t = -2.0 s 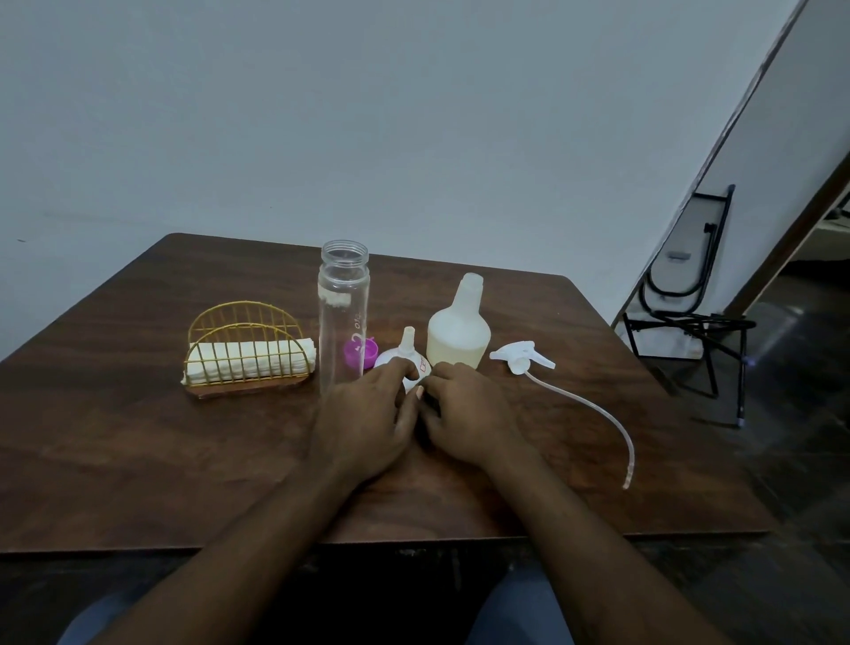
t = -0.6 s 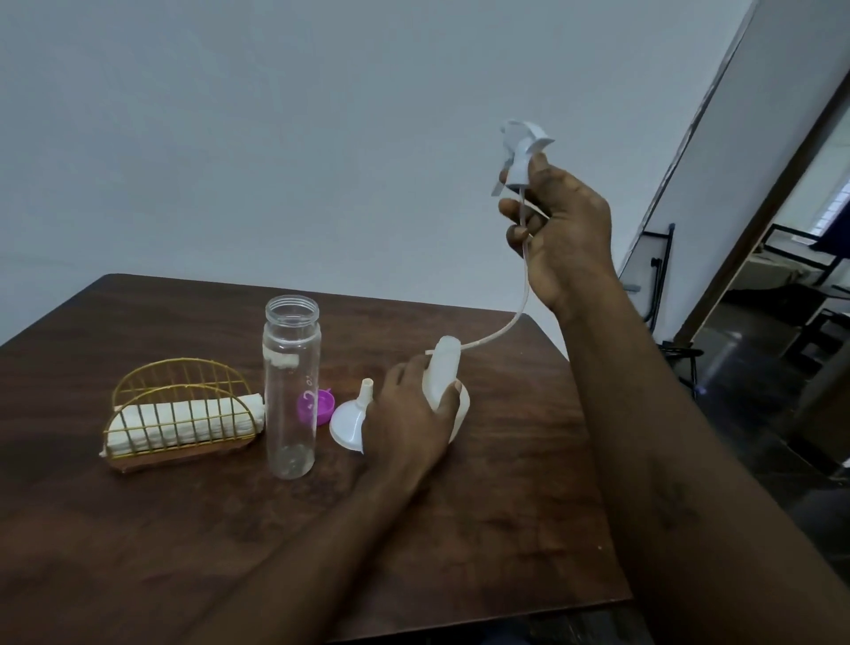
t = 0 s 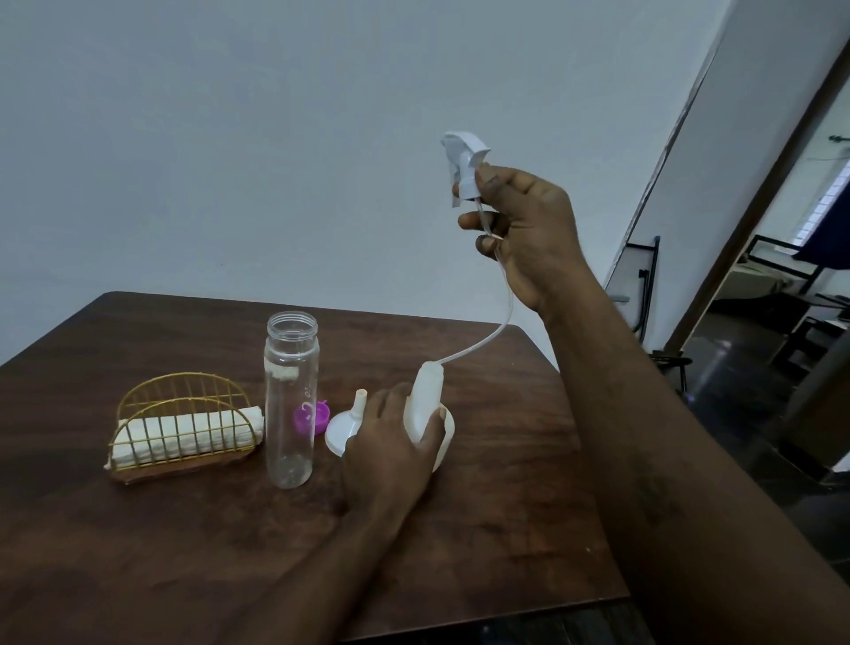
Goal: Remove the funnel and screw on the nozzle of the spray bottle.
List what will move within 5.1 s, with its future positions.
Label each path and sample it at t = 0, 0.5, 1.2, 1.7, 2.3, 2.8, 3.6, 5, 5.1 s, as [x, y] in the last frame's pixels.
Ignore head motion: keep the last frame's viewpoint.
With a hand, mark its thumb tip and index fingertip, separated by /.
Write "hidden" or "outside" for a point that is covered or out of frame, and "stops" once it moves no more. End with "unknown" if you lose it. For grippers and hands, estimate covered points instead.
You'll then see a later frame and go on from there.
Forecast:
white spray nozzle with tube: [465, 164] [448, 164] [423, 175] [338, 201] [447, 287] [438, 334] [449, 343] [438, 351] [438, 351]
translucent white spray bottle: [429, 420] [428, 421] [430, 421] [430, 422] [428, 423] [426, 425] [429, 430] [422, 436] [421, 436]
left hand: [436, 407]/[408, 391] [437, 409]/[409, 387] [439, 411]/[410, 390] [441, 412]/[412, 385] [438, 408]/[411, 392] [439, 410]/[410, 392] [436, 402]/[427, 370] [445, 410]/[423, 375] [441, 404]/[429, 371]
right hand: [480, 180]/[468, 187] [467, 180]/[454, 188] [441, 188]/[433, 198] [369, 215]/[356, 221] [459, 308]/[444, 303] [444, 349]/[434, 345] [449, 360]/[434, 347] [430, 378]/[440, 361] [431, 377]/[438, 354]

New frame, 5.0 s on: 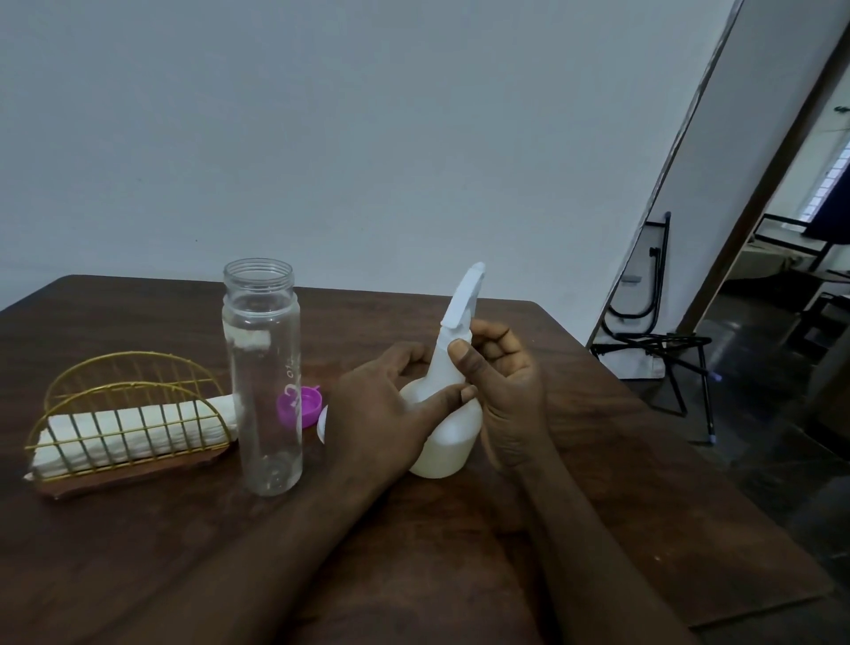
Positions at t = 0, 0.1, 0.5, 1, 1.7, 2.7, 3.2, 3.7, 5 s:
white spray nozzle with tube: [461, 305] [460, 303] [462, 303] [463, 301] [462, 302] [466, 301] [467, 302] [467, 303] [479, 303]
left hand: [471, 385]/[438, 345] [465, 378]/[446, 339] [453, 374]/[442, 339] [461, 376]/[438, 343] [462, 377]/[437, 343] [463, 380]/[436, 337] [462, 379]/[446, 339] [460, 378]/[452, 352] [459, 379]/[454, 362]
right hand: [448, 346]/[460, 325] [450, 344]/[457, 317] [466, 333]/[446, 323] [473, 335]/[458, 321] [483, 330]/[445, 326] [459, 337]/[444, 325] [464, 339]/[447, 330] [464, 339]/[431, 333] [461, 337]/[436, 339]

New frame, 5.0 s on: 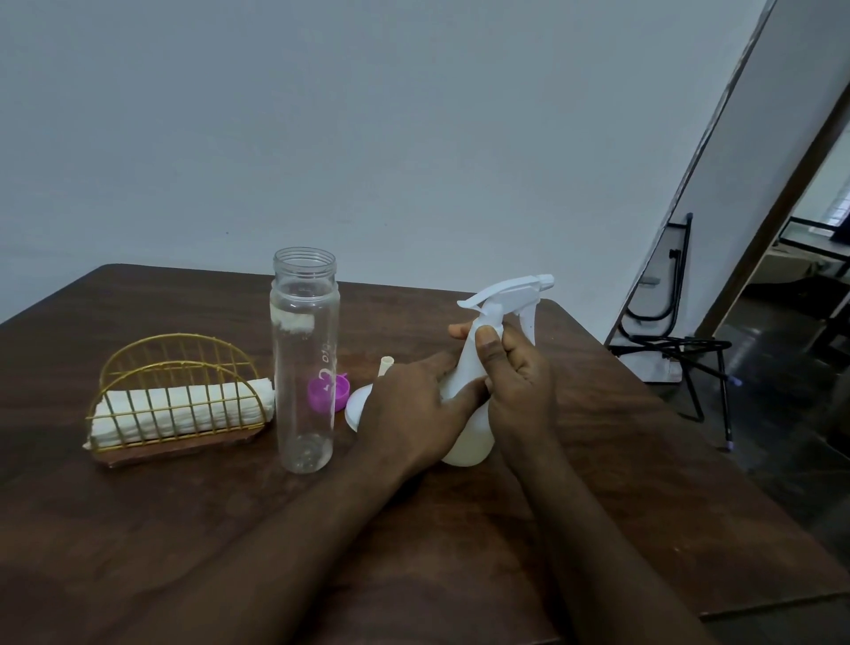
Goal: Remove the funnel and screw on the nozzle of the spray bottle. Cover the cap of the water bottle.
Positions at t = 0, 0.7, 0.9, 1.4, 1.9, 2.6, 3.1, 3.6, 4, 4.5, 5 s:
white spray nozzle with tube: [506, 297] [510, 288] [521, 280] stops
translucent white spray bottle: [470, 410] [471, 393] [480, 381] [490, 376] stops
purple bottle cap: [328, 391] [328, 391] [328, 391] [328, 391] [328, 391] [353, 343] [347, 226] [294, 262] stops
left hand: [486, 369]/[479, 353] [447, 408]/[441, 377] [413, 423]/[414, 422] [300, 397]/[234, 405] [339, 404]/[291, 367] [329, 408]/[293, 378] [333, 413]/[295, 382] [331, 412]/[294, 366] [333, 413]/[297, 364] [334, 412]/[296, 366] [336, 409]/[294, 359]
right hand: [488, 329]/[462, 331] [462, 345]/[493, 317] [473, 348]/[521, 335] [408, 381]/[427, 375] [347, 404]/[350, 362] [350, 357]/[371, 333] [352, 232]/[369, 218] [304, 278]/[300, 244] [300, 281]/[297, 245] [295, 286]/[306, 253] [331, 256]/[322, 247]

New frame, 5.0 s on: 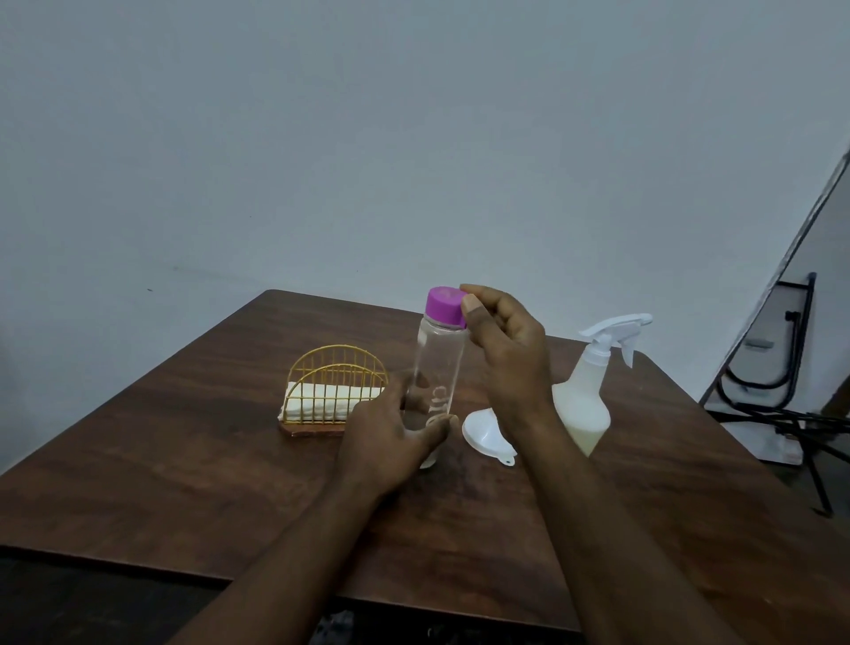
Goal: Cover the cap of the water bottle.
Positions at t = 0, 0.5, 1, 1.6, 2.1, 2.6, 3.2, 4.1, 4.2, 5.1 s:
clear water bottle: [436, 380] [435, 381] [433, 382] [430, 379] [436, 383] [438, 384] [444, 380] [445, 376] [444, 376] [452, 361]
white plastic funnel: [486, 432] [486, 432] [486, 432] [486, 432] [486, 432] [486, 432] [486, 432] [486, 432] [486, 432] [500, 421]
left hand: [458, 415]/[425, 374] [455, 416]/[423, 375] [454, 414]/[423, 375] [449, 412]/[420, 374] [455, 420]/[432, 386] [458, 421]/[434, 378] [460, 424]/[426, 392] [460, 415]/[411, 366] [451, 414]/[407, 377] [465, 409]/[468, 382]
right hand: [471, 300]/[463, 293] [476, 305]/[479, 288] [479, 296]/[477, 285] [474, 299]/[466, 291] [463, 306]/[453, 297] [456, 304]/[459, 298] [472, 360]/[500, 338] [490, 434]/[510, 395] [489, 434]/[502, 396] [484, 444]/[478, 413]

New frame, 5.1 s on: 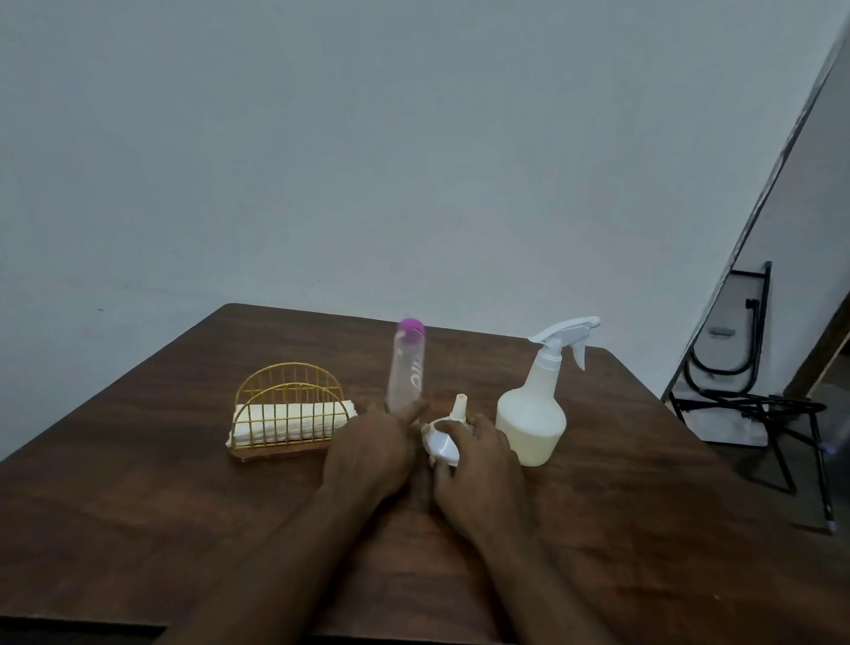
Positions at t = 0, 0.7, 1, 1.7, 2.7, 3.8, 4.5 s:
purple bottle cap: [410, 328] [418, 303] [407, 278] [422, 278] [422, 247] [423, 240] [423, 240]
clear water bottle: [406, 372] [404, 361] [400, 352] [415, 334] [419, 287] stops
white plastic funnel: [448, 435] [448, 431] [447, 432] [441, 375] [457, 321] stops
left hand: [422, 421]/[425, 392] [403, 399]/[414, 374] [408, 420]/[380, 358] [425, 375]/[397, 359] [418, 325]/[404, 321] [428, 358]/[419, 356] [425, 426]/[426, 417]
right hand: [441, 456]/[436, 424] [443, 452]/[437, 417] [444, 455]/[438, 419] [433, 398]/[433, 370] [440, 330]/[445, 324] [434, 363]/[437, 361] [431, 436]/[412, 405]

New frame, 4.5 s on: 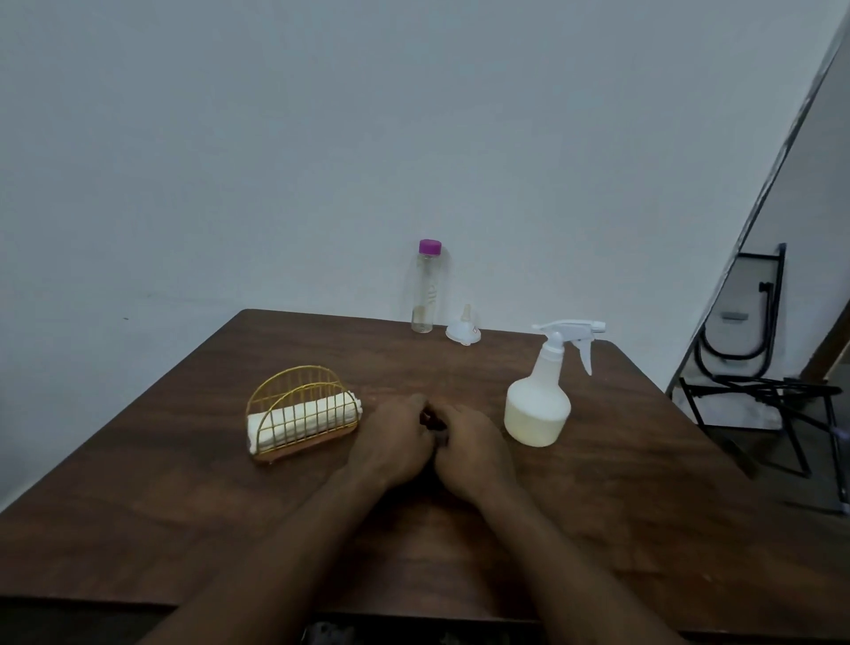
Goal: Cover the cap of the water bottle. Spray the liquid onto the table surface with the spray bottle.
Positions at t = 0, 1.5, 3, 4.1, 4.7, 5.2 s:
white spray nozzle with tube: [568, 334] [568, 334] [556, 386] [603, 376] [635, 435] [611, 467]
translucent white spray bottle: [539, 403] [539, 403] [613, 507] [587, 505] [678, 608] outside
left hand: [433, 427]/[433, 417] [394, 436]/[379, 406] [407, 416]/[393, 397] [404, 422]/[395, 402] [418, 447]/[409, 428] [420, 457]/[410, 439]
right hand: [439, 435]/[421, 406] [526, 365]/[606, 367] [526, 400]/[521, 418] [559, 377]/[552, 392] [586, 436]/[589, 458] [561, 472]/[564, 493]

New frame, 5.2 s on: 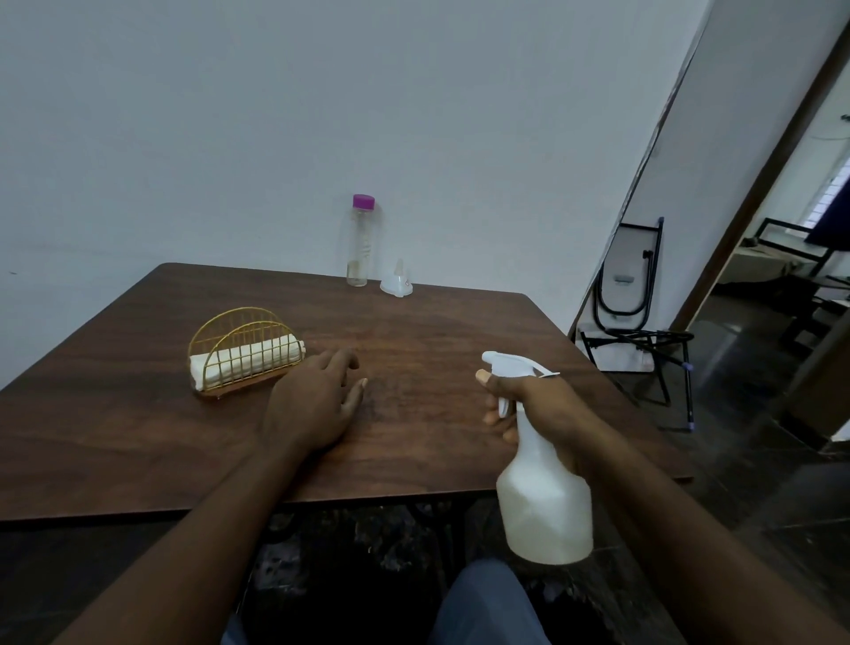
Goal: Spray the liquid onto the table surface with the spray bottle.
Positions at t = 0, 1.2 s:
white spray nozzle with tube: [514, 368] [507, 333]
translucent white spray bottle: [543, 500] [548, 440]
right hand: [477, 373]/[480, 391] [474, 347]/[477, 353]

